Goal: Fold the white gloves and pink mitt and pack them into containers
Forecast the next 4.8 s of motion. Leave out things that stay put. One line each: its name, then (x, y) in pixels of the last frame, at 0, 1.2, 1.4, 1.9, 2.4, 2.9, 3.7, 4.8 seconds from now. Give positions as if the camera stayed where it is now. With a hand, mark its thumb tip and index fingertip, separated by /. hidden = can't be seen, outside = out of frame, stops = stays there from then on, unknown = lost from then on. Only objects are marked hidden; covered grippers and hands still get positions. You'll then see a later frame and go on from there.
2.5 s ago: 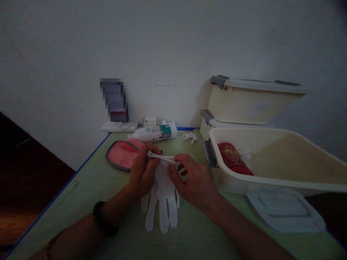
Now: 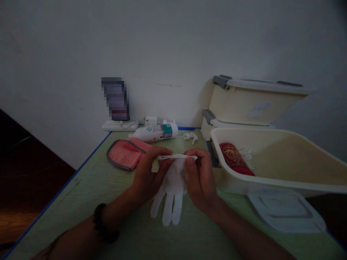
white fabric gloves: (173, 184) (174, 183) (169, 178) (167, 183) stops
left hand: (169, 160)/(170, 155) (164, 155)/(169, 153) (159, 147)/(164, 149) (166, 148)/(163, 149) (164, 160)/(166, 159) (153, 190)/(156, 184) (157, 203)/(160, 185) (146, 198)/(152, 182)
right hand: (189, 162)/(187, 156) (187, 161)/(182, 158) (188, 158)/(184, 160) (180, 156)/(179, 154) (178, 164)/(176, 149) (172, 173)/(173, 158) (170, 179)/(172, 159) (171, 176)/(172, 159)

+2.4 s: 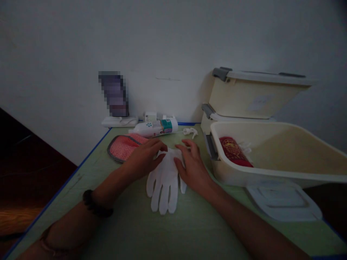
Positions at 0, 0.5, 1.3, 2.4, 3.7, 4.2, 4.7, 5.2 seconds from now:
left hand: (164, 155)/(166, 154) (154, 184)/(156, 178) (158, 195)/(160, 178) (147, 192)/(153, 176) (161, 194)/(165, 179) (167, 184)/(166, 181) (171, 176)/(172, 165) (170, 185)/(170, 158)
right hand: (177, 159)/(175, 144) (172, 167)/(173, 153) (170, 173)/(172, 154) (171, 170)/(172, 154) (174, 167)/(173, 154) (181, 162)/(173, 152) (184, 162)/(177, 153) (180, 162)/(178, 153)

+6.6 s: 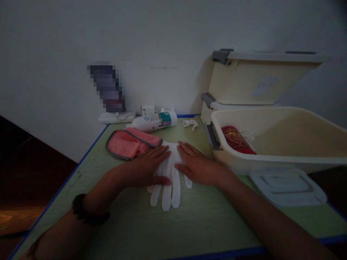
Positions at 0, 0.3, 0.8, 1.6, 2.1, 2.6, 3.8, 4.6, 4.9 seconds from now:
white fabric gloves: (170, 173) (170, 173) (167, 189) (170, 181) (170, 182) (171, 185) (162, 180) (154, 182) (152, 184)
left hand: (169, 183)/(169, 153) (166, 168)/(170, 154) (165, 155)/(170, 149) (165, 152)/(168, 149) (164, 152)/(166, 150) (162, 155)/(167, 157) (155, 142)/(149, 148) (152, 152)/(143, 164) (131, 163)/(125, 168)
right hand: (177, 167)/(178, 148) (178, 158)/(176, 148) (179, 157)/(178, 156) (180, 150)/(176, 146) (178, 150)/(176, 150) (179, 158)/(174, 158) (173, 148)/(180, 156) (176, 150)/(180, 160) (173, 174)/(175, 178)

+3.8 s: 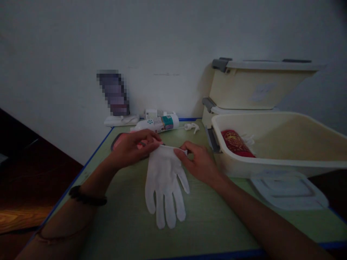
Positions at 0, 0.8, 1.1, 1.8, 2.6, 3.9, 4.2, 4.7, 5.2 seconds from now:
white fabric gloves: (165, 181) (158, 182) (156, 183) (162, 174) (164, 175) (160, 175) (160, 166) (166, 161) (164, 159)
left hand: (158, 145)/(152, 150) (156, 154)/(147, 165) (138, 163)/(132, 169) (154, 150)/(153, 157) (162, 162)/(156, 172) (159, 152)/(165, 145) (155, 152)/(158, 134) (165, 152)/(166, 148) (160, 148)/(163, 142)
right hand: (176, 151)/(182, 158) (178, 153)/(182, 162) (175, 175)/(177, 179) (185, 154)/(185, 166) (184, 148)/(178, 173) (176, 161)/(177, 163) (177, 161)/(177, 157) (175, 157)/(181, 155) (179, 148)/(173, 155)

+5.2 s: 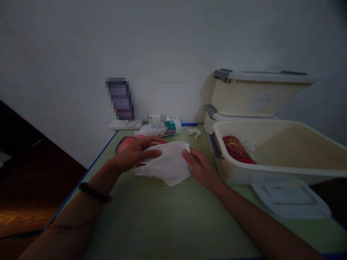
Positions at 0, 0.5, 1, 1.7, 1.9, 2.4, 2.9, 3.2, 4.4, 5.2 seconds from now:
white fabric gloves: (167, 162) (164, 153) (161, 149) (160, 159) (161, 160) (168, 161) (168, 158) (169, 156) (168, 152) (168, 150)
left hand: (163, 152)/(166, 146) (155, 139)/(156, 143) (155, 138)/(152, 139) (155, 144)/(154, 139) (159, 146)/(158, 144) (166, 174)/(166, 170) (162, 172)/(166, 168) (168, 167)/(166, 164) (159, 144)/(158, 141) (156, 143)/(154, 133)
right hand: (182, 152)/(176, 160) (186, 149)/(177, 147) (184, 151)/(182, 140) (174, 171)/(174, 164) (178, 162)/(177, 162) (183, 160)/(182, 155) (184, 163)/(179, 159) (181, 160)/(179, 159) (181, 149)/(181, 152) (184, 149)/(183, 146)

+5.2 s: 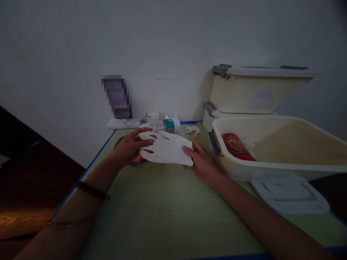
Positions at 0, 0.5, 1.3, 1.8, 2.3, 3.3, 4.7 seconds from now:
white fabric gloves: (166, 149) (167, 154) (170, 158) (177, 163) (168, 163) (166, 164) (163, 169)
left hand: (154, 142)/(152, 131) (157, 141)/(152, 139) (162, 152)/(161, 149) (160, 142)/(162, 136) (160, 153)/(160, 140) (158, 171)/(153, 174) (158, 161)/(165, 154)
right hand: (183, 147)/(182, 144) (182, 152)/(184, 150) (186, 155)/(184, 151) (187, 158)/(188, 155) (180, 153)/(184, 153) (177, 162)/(175, 164) (187, 154)/(179, 151)

